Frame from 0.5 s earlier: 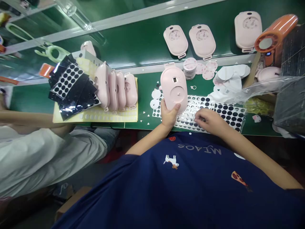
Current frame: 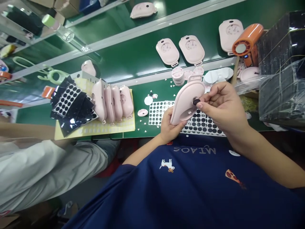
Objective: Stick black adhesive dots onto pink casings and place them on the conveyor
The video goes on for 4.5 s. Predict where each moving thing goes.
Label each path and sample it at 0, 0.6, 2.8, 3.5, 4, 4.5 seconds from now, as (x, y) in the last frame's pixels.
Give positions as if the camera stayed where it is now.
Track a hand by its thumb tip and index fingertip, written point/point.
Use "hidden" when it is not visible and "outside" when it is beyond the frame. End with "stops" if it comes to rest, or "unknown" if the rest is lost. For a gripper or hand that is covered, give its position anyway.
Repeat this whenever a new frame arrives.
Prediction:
pink oval casing: (187, 102) (189, 104) (154, 99) (155, 99) (155, 99) (158, 97)
black adhesive dot: (196, 101) (196, 105) (155, 90) (157, 90) (157, 88) (164, 87)
round pink patterned disc: hidden hidden hidden hidden (194, 77) (165, 102)
left hand: (186, 123)/(177, 108) (187, 125)/(182, 110) (157, 106)/(154, 97) (157, 106)/(155, 97) (158, 103)/(157, 97) (168, 111)/(160, 94)

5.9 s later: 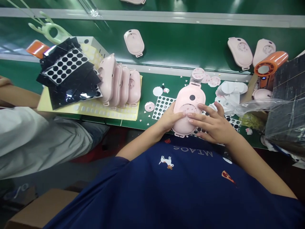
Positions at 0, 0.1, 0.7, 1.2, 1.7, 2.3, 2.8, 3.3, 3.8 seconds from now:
pink oval casing: (189, 110) (189, 111) (189, 111) (191, 111) (190, 35) (231, 30) stops
pink oval casing: (134, 43) (134, 43) (134, 43) (134, 43) (134, 43) (159, 46) (196, 51) (191, 96) (202, 104)
black adhesive dot: (192, 97) (193, 99) (193, 99) (195, 100) (177, 33) (197, 26) (235, 13) stops
round pink patterned disc: (189, 113) (189, 114) (188, 114) (190, 115) (192, 27) (234, 24) stops
round pink patterned disc: hidden hidden hidden hidden hidden hidden hidden (232, 75) (195, 105)
left hand: (188, 112)/(185, 101) (188, 113)/(185, 102) (189, 115)/(186, 103) (190, 116)/(186, 104) (171, 52)/(170, 49) unknown
right hand: (194, 132)/(186, 122) (196, 127)/(188, 120) (196, 120)/(188, 117) (197, 118)/(194, 119) (200, 124)/(198, 123) (202, 128)/(198, 122) (206, 80)/(202, 81) (219, 75)/(212, 69) (190, 120)/(187, 107)

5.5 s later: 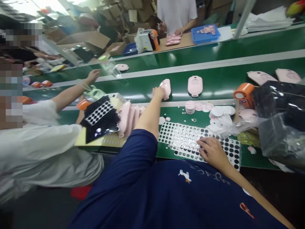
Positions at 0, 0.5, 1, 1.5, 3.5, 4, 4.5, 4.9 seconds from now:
pink oval casing: (165, 89) (178, 88) stops
round pink patterned disc: (165, 87) (178, 85) stops
round pink patterned disc: (156, 134) (156, 134) (156, 134) (156, 134) hidden hidden hidden (145, 142)
pile of black sticker sheets: (101, 118) (97, 111) (99, 112) (97, 116) stops
left hand: (171, 80)/(170, 79) (127, 129)/(115, 109) (102, 126)/(97, 115) (112, 124)/(108, 115) unknown
right hand: (201, 148)/(197, 143) (201, 147)/(198, 142) (201, 148)/(199, 144) (201, 147)/(199, 144) (204, 155)/(202, 153) (204, 156)/(203, 154) (207, 156)/(207, 156) (207, 152)/(205, 153)

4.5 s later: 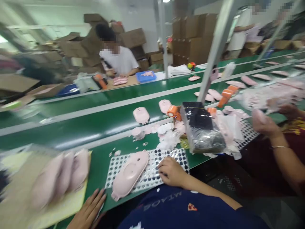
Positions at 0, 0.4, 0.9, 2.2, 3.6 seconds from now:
round pink patterned disc: hidden (71, 202) (135, 164) (166, 159) (166, 160)
left hand: (98, 214)/(104, 200) (59, 198)/(72, 187) (127, 163)/(133, 158) (110, 157)/(112, 155) (108, 179)/(117, 170)
right hand: (159, 175)/(159, 175) (157, 171)/(157, 173) (141, 174)/(139, 159) (162, 160)/(160, 161) (161, 160)/(159, 162)

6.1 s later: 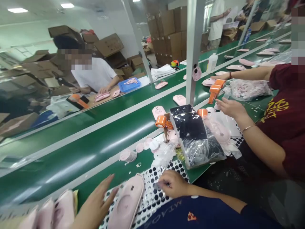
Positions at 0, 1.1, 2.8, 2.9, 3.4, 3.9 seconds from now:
pink oval casing: (126, 204) (136, 196) (139, 184) (137, 187) (136, 193) hidden
round pink patterned disc: (159, 186) (162, 182) (163, 178) (164, 177) (163, 178) (162, 181)
left hand: (116, 189)/(117, 175) (140, 179)/(137, 172) (139, 178)/(138, 171) (138, 178)/(138, 171) (138, 180)/(137, 172) unknown

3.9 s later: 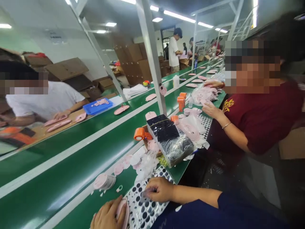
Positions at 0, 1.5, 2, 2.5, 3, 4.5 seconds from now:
round pink patterned disc: (148, 192) (144, 203) (148, 185) (145, 186) (149, 187) (151, 182)
right hand: (146, 195)/(146, 194) (145, 204)/(142, 208) (145, 186)/(145, 185) (144, 189)/(145, 187) (146, 188)/(145, 185) (149, 182)/(148, 178)

